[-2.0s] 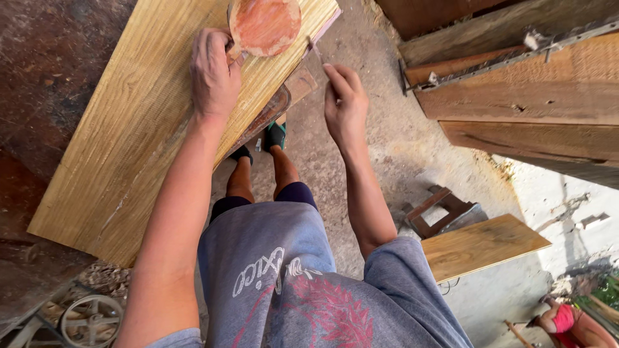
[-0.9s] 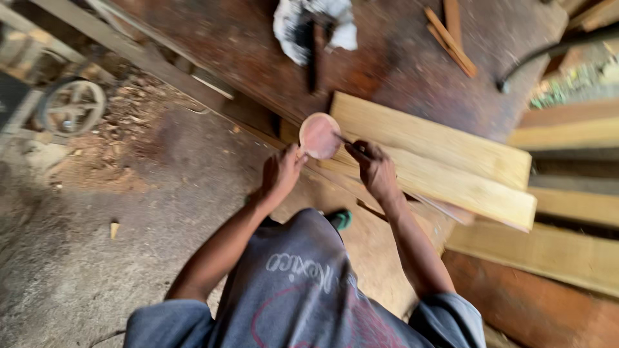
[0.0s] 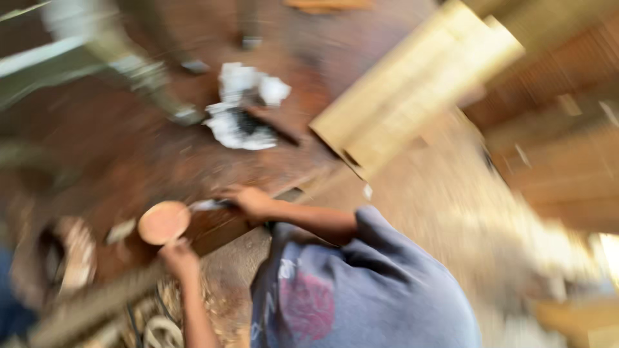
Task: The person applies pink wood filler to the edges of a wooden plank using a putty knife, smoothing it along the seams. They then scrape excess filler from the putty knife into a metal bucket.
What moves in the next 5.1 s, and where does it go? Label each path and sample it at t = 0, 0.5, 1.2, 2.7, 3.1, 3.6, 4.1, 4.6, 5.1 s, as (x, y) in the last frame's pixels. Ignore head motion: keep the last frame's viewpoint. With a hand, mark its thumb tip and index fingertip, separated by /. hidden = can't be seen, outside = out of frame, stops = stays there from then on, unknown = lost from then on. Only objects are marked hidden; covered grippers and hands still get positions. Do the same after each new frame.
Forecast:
round wooden paddle with pink filler: (164, 223) (193, 181) (196, 174) (196, 174) (196, 174) hidden hidden hidden hidden
black-handled putty knife: (215, 204) (334, 181) (292, 183) (136, 238) (136, 238) hidden hidden hidden hidden
stained bucket with purple label: (56, 261) (56, 261) (56, 261) (141, 284) (211, 278) outside outside outside (478, 330)
small paintbrush: hidden hidden hidden (161, 293) (207, 294) outside outside outside outside
left hand: (181, 235)/(173, 237) (205, 203)/(193, 207) (195, 239)/(185, 231) (147, 311)/(126, 308) (194, 302)/(172, 282) outside/(347, 306) outside outside/(445, 328) (472, 343)/(449, 322)
right hand: (234, 207)/(215, 194) (321, 187)/(322, 171) (292, 188)/(289, 176) (167, 314)/(155, 303) (220, 314)/(198, 305) outside outside outside outside

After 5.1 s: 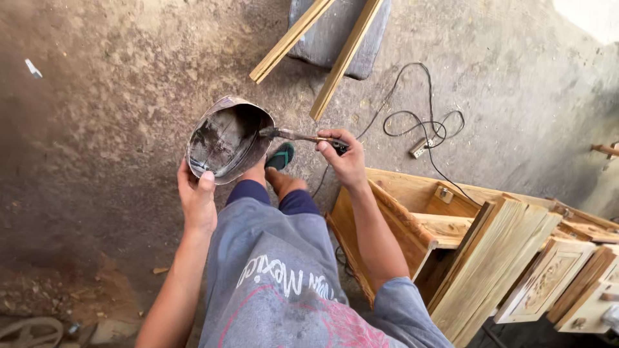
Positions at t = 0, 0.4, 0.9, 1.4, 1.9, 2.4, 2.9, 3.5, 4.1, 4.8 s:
stained bucket with purple label: (229, 140) (227, 155) (222, 231) (208, 227) (209, 220) (197, 204) (201, 195) (270, 118) (271, 114) (222, 136)
small paintbrush: (303, 137) (299, 115) (324, 59) (309, 60) (330, 36) (342, 31) (338, 37) (327, 91) (334, 91) outside
left hand: (208, 173)/(190, 152) (228, 195)/(213, 182) (239, 254)/(228, 246) (228, 252)/(217, 242) (228, 244)/(216, 233) (223, 232)/(207, 217) (227, 220)/(208, 208) (272, 153)/(242, 148) (272, 149)/(242, 139) (252, 157)/(222, 142)
right hand: (321, 142)/(321, 132) (319, 113)/(315, 108) (338, 61)/(337, 55) (323, 69)/(324, 61) (341, 43)/(340, 35) (353, 38)/(354, 30) (351, 40)/(351, 33) (346, 93)/(345, 82) (355, 86)/(351, 80) outside

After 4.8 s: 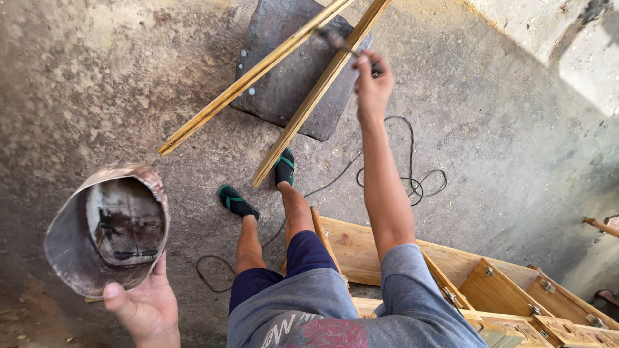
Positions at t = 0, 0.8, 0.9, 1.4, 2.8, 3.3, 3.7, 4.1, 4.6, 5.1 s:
stained bucket with purple label: (107, 230) (95, 217) (94, 214) (98, 216) (281, 135) (285, 134) (263, 156) (260, 157) (241, 174) (229, 177)
small paintbrush: (348, 49) (328, 54) (361, 31) (411, 2) (351, 131) (418, 51) (396, 55) (345, 111) (331, 130) (305, 173)
left hand: (111, 291)/(100, 243) (100, 274)/(89, 228) (101, 271)/(88, 227) (109, 267)/(94, 224) (269, 166)/(240, 147) (271, 169)/(241, 148) (250, 188)/(221, 169) (244, 193)/(218, 170) (225, 209)/(202, 185) (218, 211)/(193, 194)
right hand: (362, 58)/(362, 52) (351, 58)/(350, 52) (372, 41)/(372, 36) (412, 9)/(413, 3) (371, 135)/(369, 130) (432, 58)/(428, 54) (407, 61)/(405, 59) (355, 120)/(355, 116) (339, 137)/(340, 133) (318, 177)/(320, 172)

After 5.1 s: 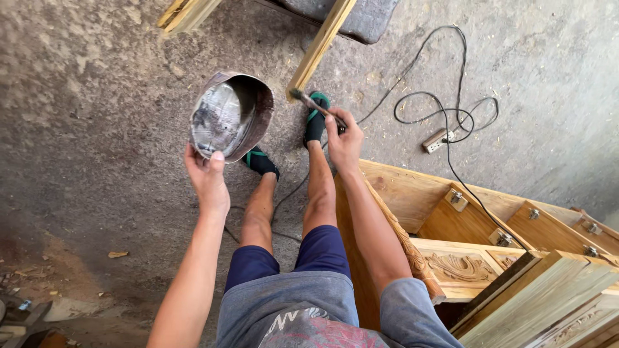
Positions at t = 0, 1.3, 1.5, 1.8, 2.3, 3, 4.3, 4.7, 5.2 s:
stained bucket with purple label: (231, 117) (229, 118) (228, 115) (227, 109) (239, 100) (291, 67) (281, 58) (284, 58) (286, 61)
small paintbrush: (318, 108) (363, 52) (349, 63) (335, 61) (346, 35) (349, 57) outside outside outside
left hand: (220, 155)/(193, 138) (219, 157)/(189, 142) (217, 154)/(189, 137) (217, 147)/(189, 130) (227, 136)/(198, 120) (275, 103)/(241, 84) (271, 88)/(239, 77) (273, 90)/(242, 79) (275, 95)/(246, 83)
right hand: (335, 113)/(337, 106) (375, 60)/(375, 56) (360, 72)/(361, 69) (349, 63)/(349, 60) (357, 43)/(358, 37) (355, 60)/(357, 51) outside outside outside

